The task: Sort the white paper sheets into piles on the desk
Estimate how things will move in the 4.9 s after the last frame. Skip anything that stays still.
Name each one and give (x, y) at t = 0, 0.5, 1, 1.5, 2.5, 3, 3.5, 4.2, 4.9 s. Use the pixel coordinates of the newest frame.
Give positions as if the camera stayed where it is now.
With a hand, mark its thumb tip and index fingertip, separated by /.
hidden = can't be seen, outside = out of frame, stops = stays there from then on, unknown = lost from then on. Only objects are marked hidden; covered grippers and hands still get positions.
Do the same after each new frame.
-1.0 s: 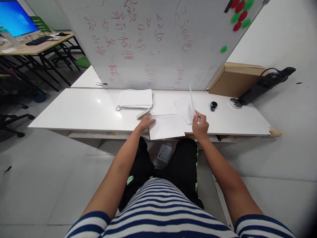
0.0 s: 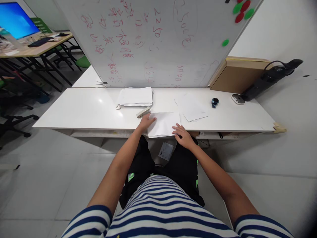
bunch of white paper sheets: (164, 125) (168, 108) (162, 117) (169, 123) (167, 125) (166, 127) (165, 126) (164, 126) (177, 124)
left hand: (157, 118)/(155, 118) (156, 109)/(155, 107) (156, 116)/(156, 118) (147, 112)/(141, 106) (149, 109)/(149, 112) stops
right hand: (175, 136)/(172, 135) (179, 112)/(178, 110) (169, 120)/(168, 119) (181, 127)/(180, 126) (177, 130)/(177, 130) (176, 132)/(175, 132) (175, 131)/(174, 131) (174, 131)/(174, 131) (189, 130)/(189, 133)

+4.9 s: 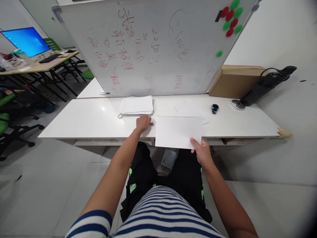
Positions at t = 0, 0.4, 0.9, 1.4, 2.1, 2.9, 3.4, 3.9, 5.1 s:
bunch of white paper sheets: (178, 132) (180, 134) (175, 136) (160, 107) (138, 105) stops
bunch of white paper sheets: hidden hidden hidden hidden (190, 114) (186, 112) (179, 121) (176, 138) (180, 139)
left hand: (150, 117)/(150, 120) (149, 118)/(150, 119) (149, 117)/(151, 120) (149, 118)/(150, 120) (153, 128)/(151, 122) (154, 125)/(151, 121) (155, 124)/(151, 112) (156, 127)/(153, 122) (151, 128)/(150, 124)
right hand: (191, 138)/(191, 141) (193, 141)/(193, 141) (187, 140)/(188, 142) (164, 115)/(167, 114) (158, 109)/(162, 102) (187, 121)/(185, 121) (189, 131)/(188, 129) (182, 149)/(184, 145) (184, 152)/(187, 146)

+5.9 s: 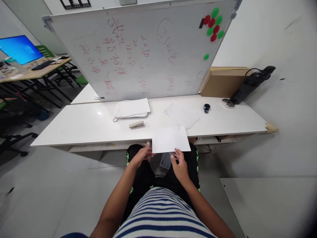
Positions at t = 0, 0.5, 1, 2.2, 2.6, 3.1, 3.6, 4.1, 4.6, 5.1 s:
bunch of white paper sheets: (170, 139) (167, 136) (165, 132) (158, 140) (161, 134) (159, 135) (161, 131) (157, 130) (156, 132) (161, 130)
white paper sheet: (181, 116) (181, 116) (178, 116) (159, 128) (161, 136) (158, 139) (162, 131) (171, 126) (157, 132) hidden
left hand: (147, 142)/(154, 151) (158, 131)/(155, 131) (153, 130)/(151, 127) (150, 127)/(147, 121) (150, 127)/(149, 123) (147, 123)/(150, 126) (149, 127)/(150, 125) (148, 127)/(150, 125) (146, 124)/(149, 127) (150, 126)/(150, 124)
right hand: (172, 157)/(175, 150) (179, 147)/(178, 143) (185, 124)/(186, 121) (173, 141)/(170, 140) (172, 149)/(170, 151) (172, 149)/(171, 151) (180, 143)/(174, 138) (183, 140)/(181, 133) (170, 143)/(164, 139) (171, 129)/(177, 120)

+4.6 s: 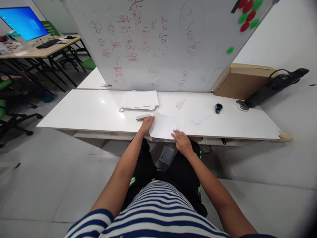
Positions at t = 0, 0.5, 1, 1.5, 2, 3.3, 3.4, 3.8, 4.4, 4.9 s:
beige stapler: (143, 118) (143, 118) (143, 118) (143, 118) (147, 118) hidden hidden hidden (152, 120) (149, 119)
bunch of white paper sheets: (165, 127) (171, 125) (170, 123) (172, 121) (170, 132) (168, 132) (168, 132) (167, 134) (167, 135) (182, 141)
left hand: (155, 117)/(156, 120) (158, 120)/(159, 117) (162, 118)/(161, 119) (160, 121)/(160, 121) (144, 115)/(145, 117) (155, 115)/(156, 116) (155, 115)/(156, 115) (155, 116)/(156, 115) (153, 111)/(154, 110) (148, 123)/(145, 117)
right hand: (177, 139)/(170, 134) (180, 125)/(188, 117) (179, 121)/(178, 120) (180, 128)/(179, 127) (179, 137)/(179, 137) (175, 137)/(176, 138) (175, 137)/(176, 137) (174, 137)/(174, 138) (177, 139)/(176, 139) (193, 150)/(193, 148)

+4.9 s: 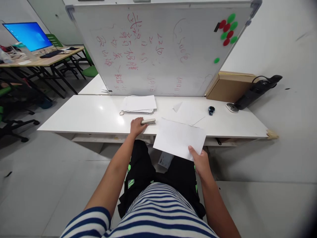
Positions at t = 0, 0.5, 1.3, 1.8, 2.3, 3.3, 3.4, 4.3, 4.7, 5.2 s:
bunch of white paper sheets: (179, 139) (181, 137) (151, 99) (141, 104) stops
white paper sheet with folded corner: hidden hidden hidden hidden (188, 112) (184, 112) (181, 115) (185, 113) (186, 116) (168, 134)
left hand: (148, 125)/(145, 120) (147, 125)/(144, 120) (147, 123)/(145, 120) (146, 123)/(144, 120) (146, 122)/(144, 119) (146, 123)/(144, 119) (146, 123)/(144, 119) (146, 123)/(144, 119) (146, 122)/(144, 119) (171, 146)/(169, 139)
right hand: (190, 147)/(190, 146) (190, 144)/(189, 143) (158, 104)/(159, 104) (150, 105)/(156, 96) (182, 120)/(190, 112) (188, 120)/(188, 123) (189, 120)/(189, 122) (187, 121)/(186, 122) (195, 119)/(193, 119) (168, 152)/(164, 150)

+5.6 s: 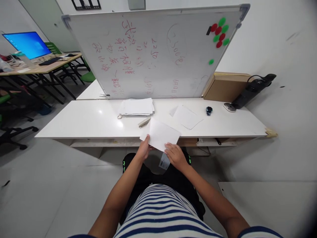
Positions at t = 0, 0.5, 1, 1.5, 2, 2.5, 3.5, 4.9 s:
white paper sheet: (188, 117) (188, 117) (178, 118) (185, 111) (171, 132) (170, 133) (161, 135) (160, 137)
left hand: (149, 134)/(152, 134) (146, 138)/(151, 141) (159, 141)/(159, 140) (160, 142)/(161, 142) (156, 140)/(160, 142) (159, 141)/(161, 140) (155, 143)/(154, 143) (154, 143)/(154, 144)
right hand: (167, 153)/(163, 150) (185, 125)/(186, 124) (187, 125)/(185, 125) (192, 120)/(191, 119) (175, 151)/(166, 147) (176, 152)/(168, 151) (184, 128)/(183, 127) (183, 127)/(184, 126)

